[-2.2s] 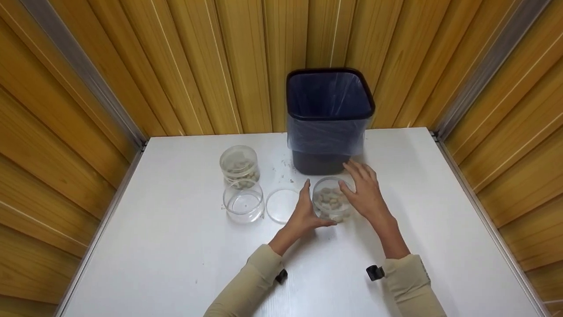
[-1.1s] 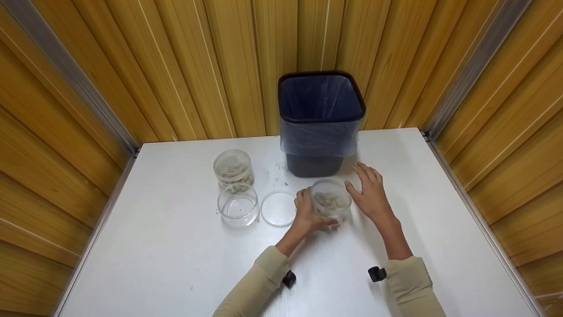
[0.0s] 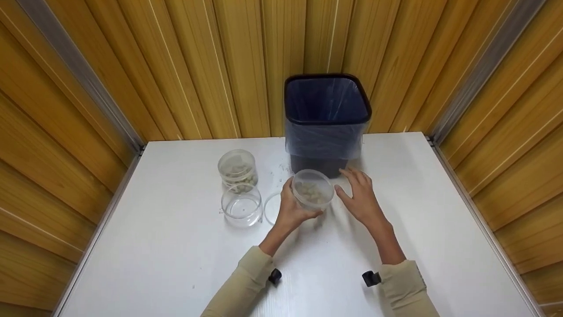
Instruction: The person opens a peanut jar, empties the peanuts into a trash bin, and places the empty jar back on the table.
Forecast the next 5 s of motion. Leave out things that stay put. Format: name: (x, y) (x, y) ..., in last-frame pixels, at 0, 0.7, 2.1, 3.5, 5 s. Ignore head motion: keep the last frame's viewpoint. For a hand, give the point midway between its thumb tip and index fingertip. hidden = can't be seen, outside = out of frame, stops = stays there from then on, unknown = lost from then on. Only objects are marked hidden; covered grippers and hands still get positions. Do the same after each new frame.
clear plastic peanut jar: (311, 195) (288, 189) (271, 173) (275, 170) (278, 180)
round translucent jar lid: (312, 188) (289, 186) (278, 172) (284, 169) (286, 179)
left hand: (313, 197) (291, 193) (277, 180) (276, 173) (284, 183)
right hand: (343, 180) (316, 179) (280, 169) (291, 157) (284, 188)

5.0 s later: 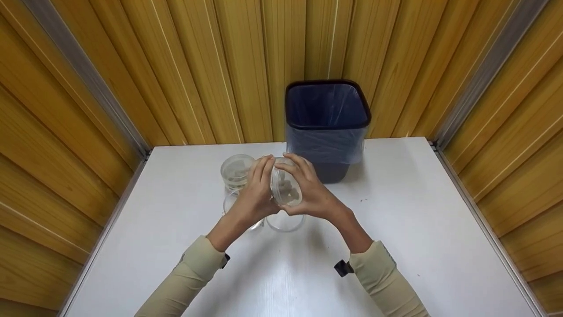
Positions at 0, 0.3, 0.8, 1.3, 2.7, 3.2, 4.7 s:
round translucent jar lid: (286, 182) (288, 185) (311, 182) (336, 180) (362, 207) stops
right hand: (284, 191) (287, 195) (307, 190) (334, 182) (371, 200) (372, 211) (378, 123)

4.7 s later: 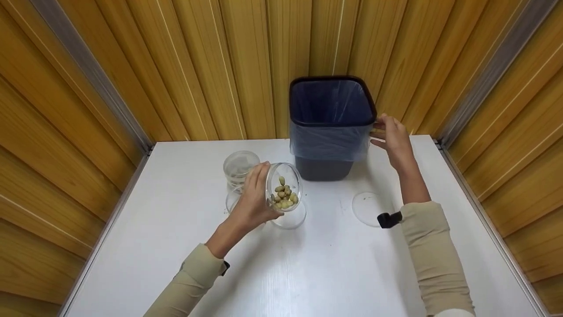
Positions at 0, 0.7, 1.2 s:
clear plastic peanut jar: (281, 188) (278, 178) (266, 158)
left hand: (281, 193) (278, 182) (265, 162)

